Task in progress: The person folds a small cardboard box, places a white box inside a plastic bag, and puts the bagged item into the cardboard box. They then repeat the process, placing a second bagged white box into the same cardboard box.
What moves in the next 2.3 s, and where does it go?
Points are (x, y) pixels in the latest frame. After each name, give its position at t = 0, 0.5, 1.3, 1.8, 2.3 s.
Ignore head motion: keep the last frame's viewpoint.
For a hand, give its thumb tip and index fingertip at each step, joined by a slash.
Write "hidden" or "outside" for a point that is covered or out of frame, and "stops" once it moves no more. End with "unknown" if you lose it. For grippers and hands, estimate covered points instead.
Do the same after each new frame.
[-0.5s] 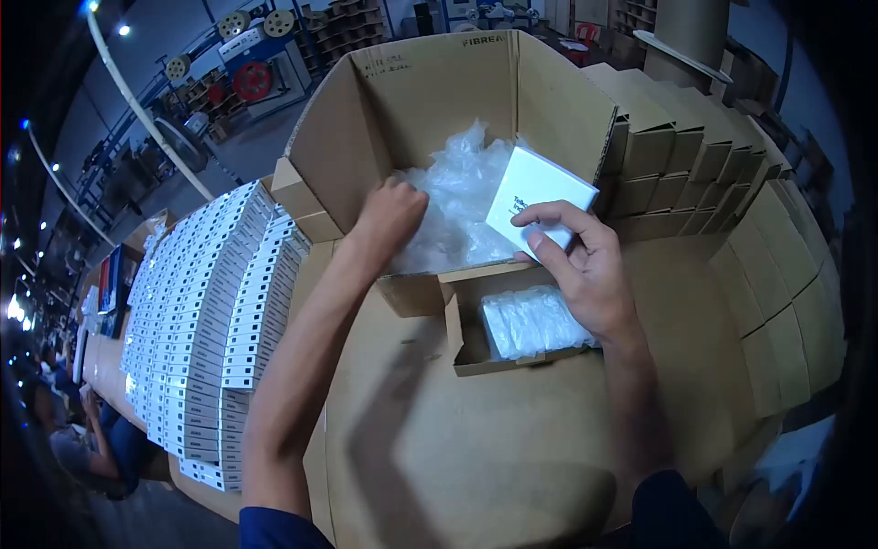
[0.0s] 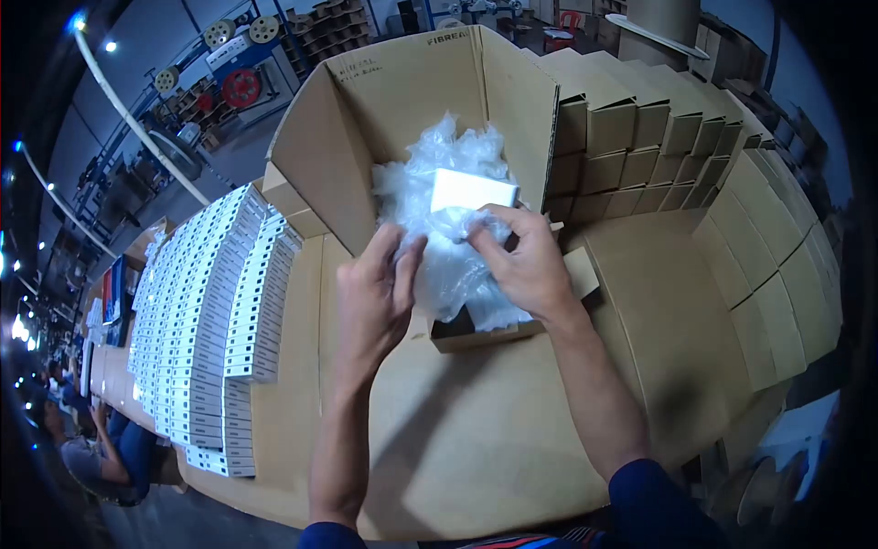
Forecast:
small white box: (473, 206) (488, 379) (483, 434) (501, 455) (501, 441)
clear plastic bag: (450, 264) (453, 426) (451, 475) (453, 475) (455, 486)
left hand: (416, 242)/(407, 255) (409, 393)/(428, 408) (382, 466)/(388, 462) (425, 459)/(426, 459) (394, 461)/(435, 476)
right hand: (458, 229)/(459, 235) (479, 399)/(496, 399) (498, 433)/(486, 452) (492, 498)/(487, 449) (499, 457)/(487, 457)

